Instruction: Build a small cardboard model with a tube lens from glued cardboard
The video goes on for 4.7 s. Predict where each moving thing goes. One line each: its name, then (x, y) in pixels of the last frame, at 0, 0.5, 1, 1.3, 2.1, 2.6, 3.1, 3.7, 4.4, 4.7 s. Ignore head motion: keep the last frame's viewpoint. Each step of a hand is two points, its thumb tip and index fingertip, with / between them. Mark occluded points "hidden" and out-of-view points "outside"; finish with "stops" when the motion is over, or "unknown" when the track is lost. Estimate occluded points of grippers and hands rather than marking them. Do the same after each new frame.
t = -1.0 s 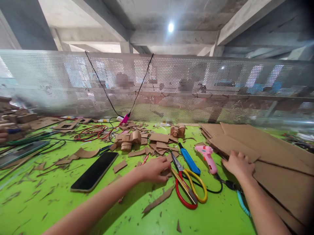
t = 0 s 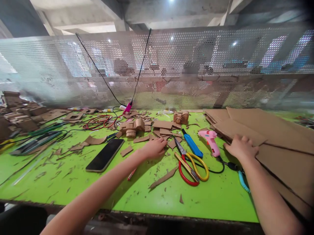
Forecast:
red-orange pencil: (135, 169) (135, 169) (135, 169) (135, 169) (102, 142) (103, 137) (97, 138) (106, 138) (164, 131) (170, 133)
long tapered cardboard strip: (163, 178) (160, 180) (156, 182) (142, 186) (107, 196) hidden hidden hidden hidden hidden
small wide cardboard rectangle: (141, 162) (123, 165) (123, 165) (123, 165) (123, 165) hidden hidden hidden hidden hidden
left hand: (163, 150)/(165, 149) (180, 203)/(187, 187) (161, 215)/(172, 218) (124, 198)/(119, 203) (110, 157)/(102, 167) (105, 151)/(106, 159) (104, 153)/(108, 161) (109, 154)/(112, 161) (140, 135)/(139, 138) (140, 140)/(141, 142)
right hand: (225, 142)/(236, 138) (224, 142)/(234, 138) (224, 141)/(235, 137) (224, 141)/(233, 136) (104, 226)/(123, 189) (111, 188)/(108, 183) (124, 155)/(125, 150) (154, 129)/(157, 128) (175, 139)/(176, 141) (179, 138)/(180, 143)

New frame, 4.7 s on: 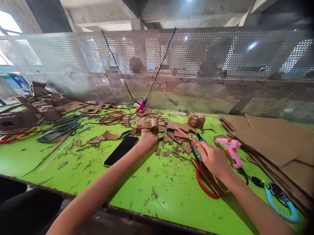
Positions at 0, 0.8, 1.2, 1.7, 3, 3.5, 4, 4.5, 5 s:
red-orange pencil: (189, 138) (190, 145) (193, 150) (195, 142) (197, 161) (200, 150) (196, 158) (196, 149) (207, 133)
bunch of small cardboard scraps: (167, 147) (171, 152) (153, 171) (150, 168) stops
left hand: (155, 141)/(155, 143) (170, 150)/(173, 146) (170, 159)/(172, 153) (171, 157)/(169, 157) (180, 156)/(181, 147) (175, 153)/(176, 153) (176, 150)/(181, 147) (173, 153)/(175, 153) (183, 149)/(183, 149)
right hand: (199, 145)/(198, 149) (200, 151)/(194, 141) (200, 156)/(190, 148) (201, 147)/(197, 143) (208, 169)/(195, 158) (208, 155)/(201, 153) (202, 160)/(195, 161) (205, 153)/(198, 152) (211, 139)/(206, 139)

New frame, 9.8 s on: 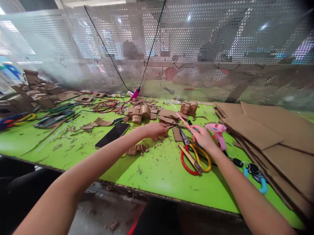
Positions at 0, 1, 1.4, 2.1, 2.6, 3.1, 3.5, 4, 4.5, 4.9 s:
left hand: (163, 135)/(166, 134) (165, 135)/(162, 134) (165, 136)/(166, 136) (164, 140)/(165, 141) (158, 131)/(161, 133) (160, 133)/(160, 135) (159, 132)/(160, 136) (158, 136)/(155, 139) (158, 134)/(159, 137) (163, 135)/(160, 137)

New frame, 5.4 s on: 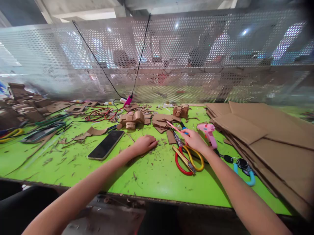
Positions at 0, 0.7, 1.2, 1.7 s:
left hand: (158, 141)/(153, 145) (146, 146)/(156, 145) unknown

